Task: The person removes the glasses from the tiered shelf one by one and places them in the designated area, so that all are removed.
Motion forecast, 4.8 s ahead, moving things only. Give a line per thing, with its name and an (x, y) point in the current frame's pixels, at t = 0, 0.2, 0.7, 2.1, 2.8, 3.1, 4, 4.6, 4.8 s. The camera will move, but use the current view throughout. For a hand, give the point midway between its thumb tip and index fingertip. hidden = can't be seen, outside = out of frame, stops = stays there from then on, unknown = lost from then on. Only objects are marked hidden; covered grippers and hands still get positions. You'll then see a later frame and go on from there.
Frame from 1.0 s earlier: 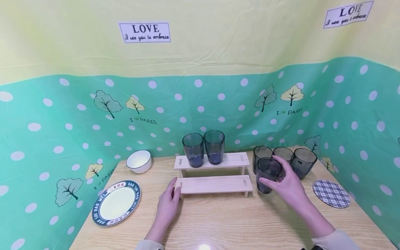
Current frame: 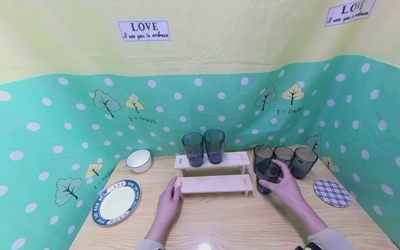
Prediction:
dark translucent drinking glass: (214, 147) (214, 147) (214, 147) (214, 146) (214, 147) (215, 147) (220, 148) (231, 148) (237, 148)
right hand: (266, 171) (266, 171) (265, 161) (217, 141) (214, 139) (214, 139) (218, 141) (229, 141) (236, 141)

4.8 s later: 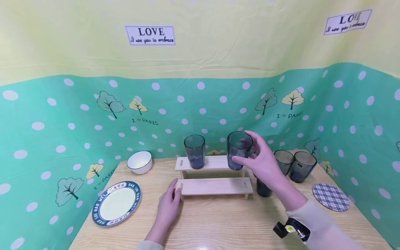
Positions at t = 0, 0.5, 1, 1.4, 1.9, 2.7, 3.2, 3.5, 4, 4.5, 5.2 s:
dark translucent drinking glass: (239, 150) (261, 148) (282, 151) (301, 156) (307, 168) (299, 180) (293, 181) stops
right hand: (238, 143) (262, 141) (285, 143) (302, 149) (308, 159) (299, 174) (294, 176) (293, 176) (292, 176) (294, 168) (258, 150)

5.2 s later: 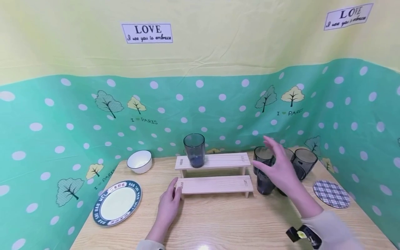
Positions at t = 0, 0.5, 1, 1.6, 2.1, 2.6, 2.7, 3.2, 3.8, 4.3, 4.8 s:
dark translucent drinking glass: (195, 150) (195, 150) (195, 150) (195, 151) (195, 151) (195, 153) (197, 153) (204, 154) (228, 157) (256, 155) (281, 157)
right hand: (258, 148) (224, 142) (205, 140) (191, 141) (190, 141) (191, 144) (192, 144) (200, 146) (226, 149) (255, 145) (282, 147)

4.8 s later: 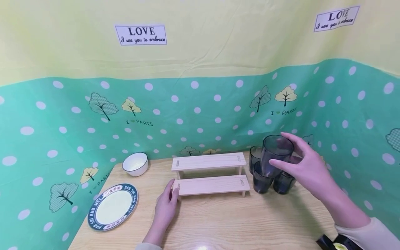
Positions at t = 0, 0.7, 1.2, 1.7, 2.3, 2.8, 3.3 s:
dark translucent drinking glass: (276, 156) (313, 158) (326, 167) (320, 176) (312, 179) stops
right hand: (276, 145) (314, 148) (328, 156) (325, 165) (315, 168) (312, 168) (311, 169)

